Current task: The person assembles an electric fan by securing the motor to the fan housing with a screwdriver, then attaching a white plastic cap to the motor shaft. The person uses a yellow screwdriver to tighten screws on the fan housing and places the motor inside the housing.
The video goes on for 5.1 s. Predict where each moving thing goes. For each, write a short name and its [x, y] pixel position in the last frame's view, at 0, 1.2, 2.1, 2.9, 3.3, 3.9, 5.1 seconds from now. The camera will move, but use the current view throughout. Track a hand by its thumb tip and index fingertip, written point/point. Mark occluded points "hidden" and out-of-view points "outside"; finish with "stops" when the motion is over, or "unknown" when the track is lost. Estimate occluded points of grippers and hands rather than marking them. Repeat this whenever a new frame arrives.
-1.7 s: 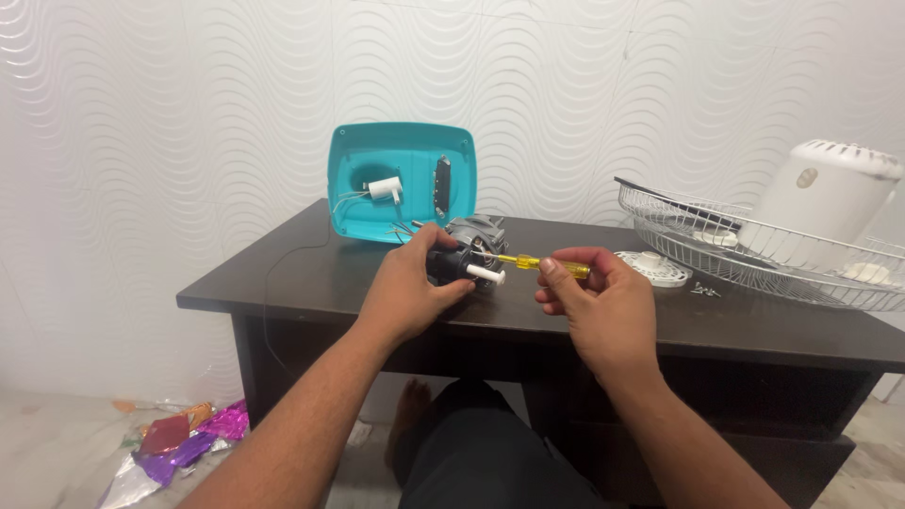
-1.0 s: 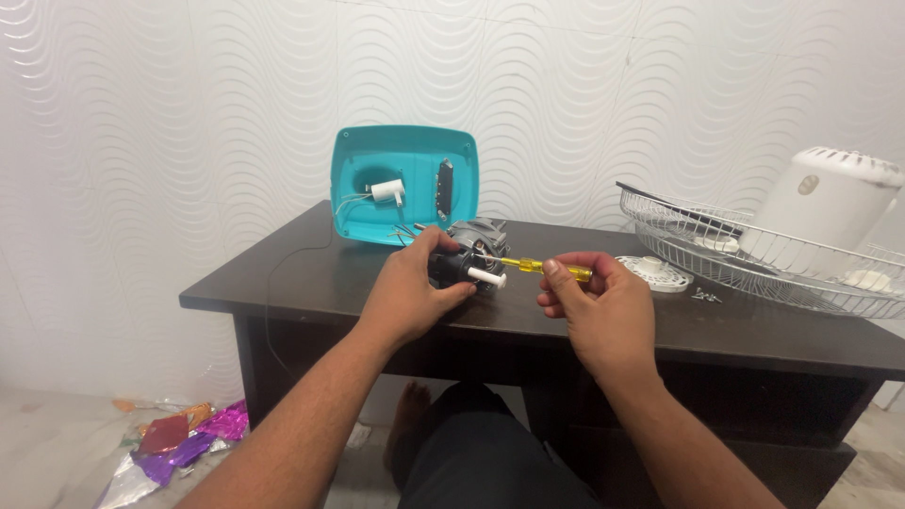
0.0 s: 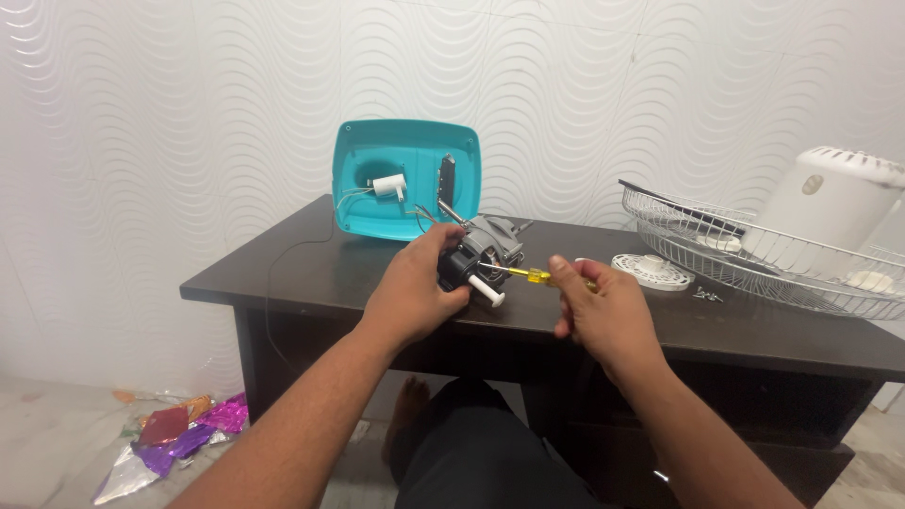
yellow screwdriver: [542, 277] [534, 283] [533, 283] [549, 267] [550, 268] [545, 294] [538, 297]
left hand: [469, 289]/[459, 233] [475, 292]/[451, 234] [476, 295]/[454, 238] [448, 291]/[454, 220] [463, 278]/[454, 232] [473, 270]/[459, 222] [476, 275]/[470, 236]
right hand: [552, 262]/[549, 285] [539, 288]/[552, 275] [546, 275]/[536, 299] [568, 268]/[554, 268] [567, 272]/[555, 266] [558, 283]/[553, 301] [547, 284]/[545, 306]

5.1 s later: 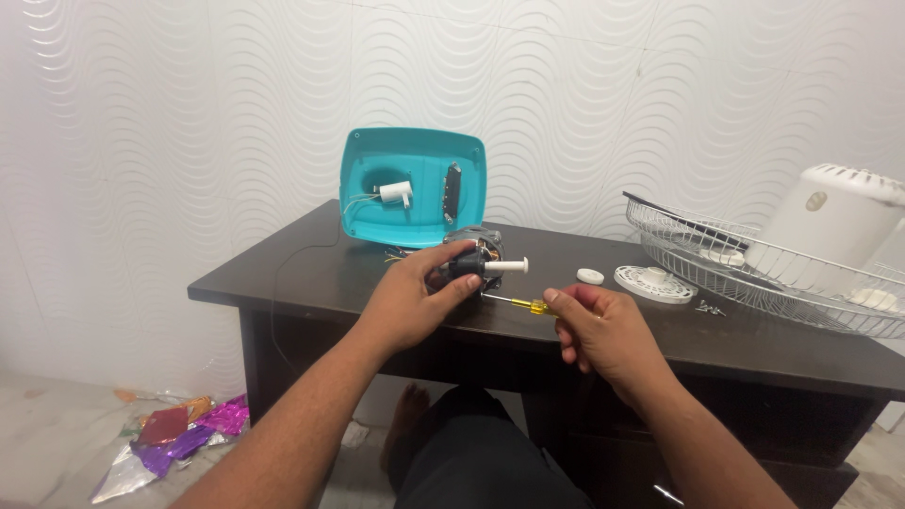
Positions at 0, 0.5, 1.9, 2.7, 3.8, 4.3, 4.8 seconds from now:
yellow screwdriver: [539, 307] [537, 304] [623, 323] stops
left hand: [477, 283]/[472, 244] [467, 285]/[459, 245] [445, 298]/[464, 243] [471, 307]/[459, 260] [472, 312]/[472, 265] stops
right hand: [548, 294]/[546, 315] [548, 299]/[544, 308] [491, 273]/[499, 267] [497, 285]/[486, 257] [501, 279]/[500, 276] [505, 281]/[508, 272] [501, 283]/[510, 274]

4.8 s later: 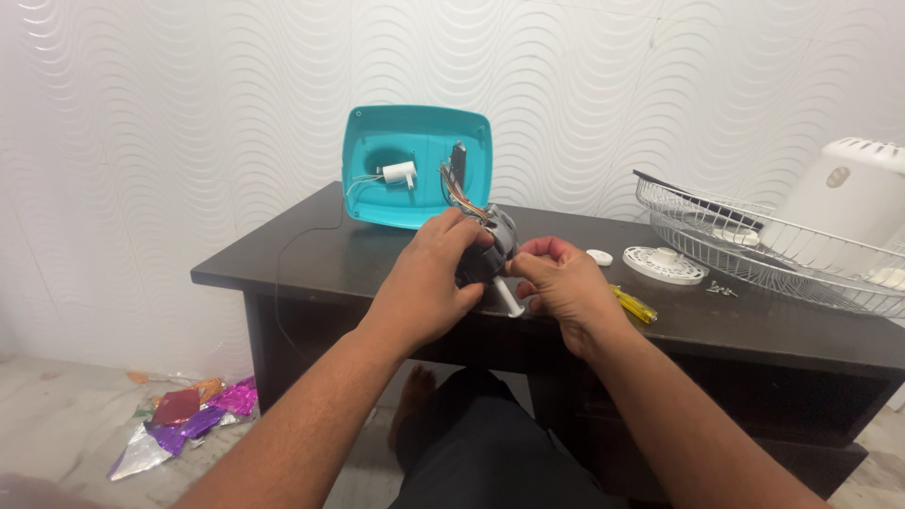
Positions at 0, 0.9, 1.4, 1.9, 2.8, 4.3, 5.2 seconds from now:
fan motor with white knob: [488, 249] [487, 245] [489, 249] [489, 245] [489, 246] [532, 222] [534, 223]
yellow screwdriver: [631, 303] [596, 279] [566, 246] [557, 261] hidden [679, 294] [679, 294]
left hand: [477, 290]/[483, 244] [482, 290]/[489, 245] [484, 291]/[492, 245] [480, 288]/[487, 244] [482, 293]/[483, 247] [517, 233]/[512, 202] unknown
right hand: [508, 267]/[518, 258] [609, 284]/[618, 282] [550, 251]/[551, 244] [565, 265]/[540, 260] [509, 266]/[507, 270] [728, 262]/[732, 274] [614, 292]/[609, 283]

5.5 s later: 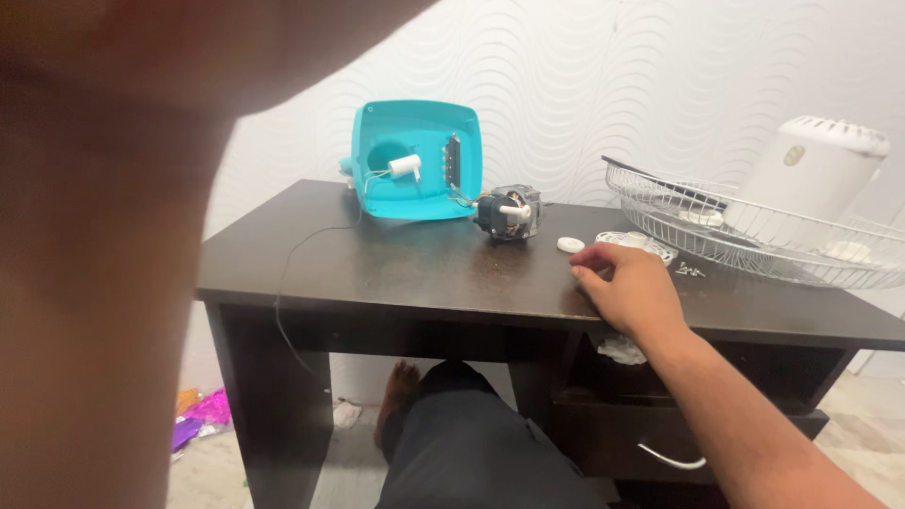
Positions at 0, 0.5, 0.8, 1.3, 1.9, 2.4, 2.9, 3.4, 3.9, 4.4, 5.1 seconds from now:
fan motor with white knob: [509, 212] [509, 212] [516, 218] [523, 212] [536, 214] stops
teal fan base housing: [417, 160] [417, 160] [426, 162] [389, 156] [343, 160] [350, 171] [346, 172] [347, 174] [348, 169] [345, 163] [348, 172]
black vented base cover: [665, 182] [665, 182] [665, 182] [665, 182] [665, 182] [665, 182] [665, 182] [665, 182] [643, 158] [633, 154] [647, 146]
left hand: [528, 113]/[597, 44] [416, 238]/[383, 220] [408, 194]/[367, 192] [326, 160]/[323, 177] [267, 167]/[278, 184] [274, 161]/[277, 198] [280, 190]/[268, 197] [273, 192]/[270, 201] [271, 181]/[275, 200] [269, 182]/[274, 196] [277, 193]/[275, 200]
right hand: [579, 274]/[578, 265] [563, 244]/[565, 235] [520, 211]/[535, 198] [553, 214]/[559, 209] [571, 219]/[579, 214] [565, 219]/[569, 206] [573, 213]/[578, 198] [672, 155]/[678, 150] [641, 177]/[674, 186] [635, 176]/[661, 173] [644, 145]/[657, 152]

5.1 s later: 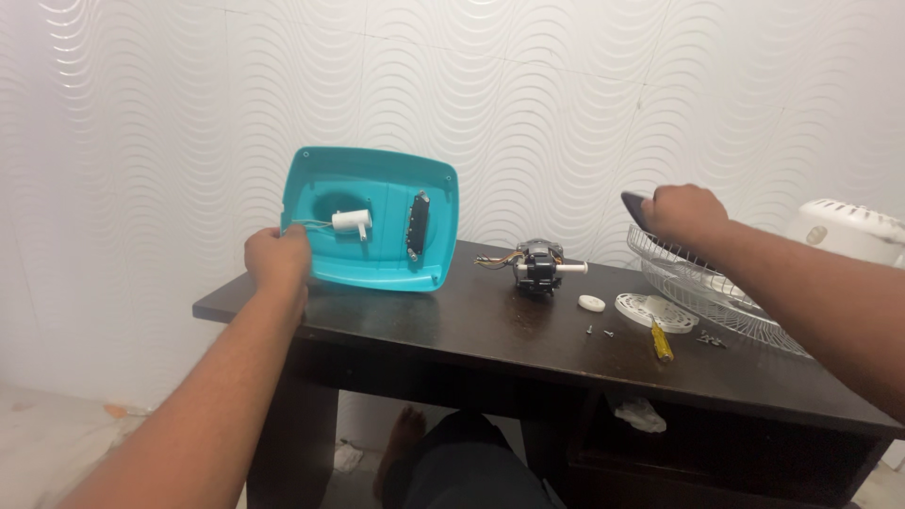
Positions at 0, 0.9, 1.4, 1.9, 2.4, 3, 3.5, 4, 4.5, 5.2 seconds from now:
teal fan base housing: [371, 219] [369, 252] [343, 273] [373, 163] [368, 160] [357, 160] [315, 192] hidden hidden hidden
black vented base cover: [651, 216] [364, 198] [379, 214] [386, 242] [398, 237] [398, 237] [399, 235] [391, 221] [402, 223] [413, 242]
left hand: [297, 228]/[295, 234] [291, 220]/[307, 243] [286, 199]/[302, 233] [304, 198]/[311, 212] [357, 223]/[310, 222] [360, 223]/[328, 221] [364, 224]/[338, 217] [347, 212]/[333, 210] [352, 214]/[344, 222] [360, 222]/[358, 228]
right hand: [649, 208]/[661, 215] [473, 226]/[443, 201] [477, 263]/[444, 220] [450, 263]/[473, 218] [467, 261]/[482, 241] [472, 257]/[487, 240] [468, 257]/[485, 236] [472, 237]/[481, 221] [486, 220]/[468, 245] [512, 214]/[483, 235]

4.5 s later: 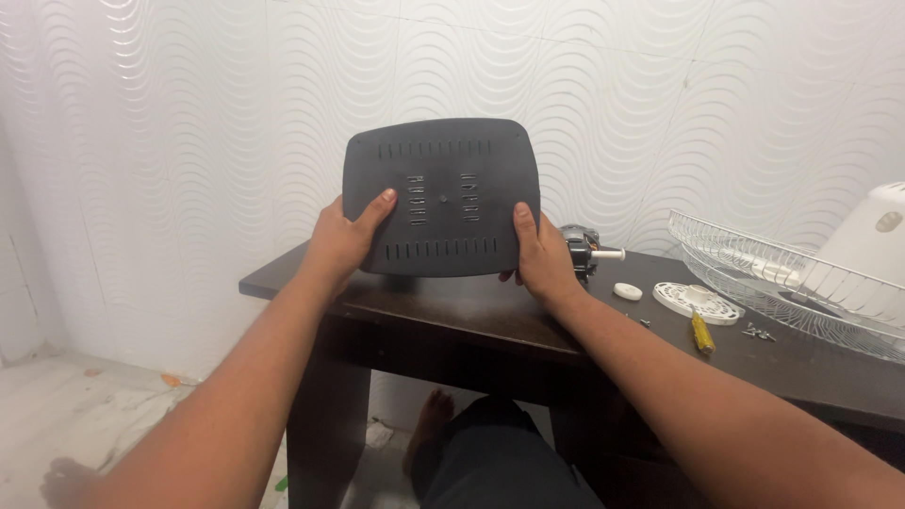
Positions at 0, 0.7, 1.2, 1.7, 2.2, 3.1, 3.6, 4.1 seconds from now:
black vented base cover: [441, 198] [451, 220] [421, 179] [452, 191] [454, 198] [447, 187] [448, 213] [442, 216]
left hand: [390, 194]/[382, 203] [398, 202]/[396, 209] [371, 181]/[368, 202] [399, 207]/[395, 222] [367, 181]/[394, 210] [406, 209]/[397, 217] [400, 214]/[395, 220] [398, 218]/[390, 221]
right hand: [523, 202]/[503, 228] [550, 197]/[519, 220] [493, 227]/[480, 261] [547, 195]/[506, 229] [550, 196]/[512, 234] [527, 219]/[503, 246] [530, 266]/[527, 266] [658, 321]/[655, 309]

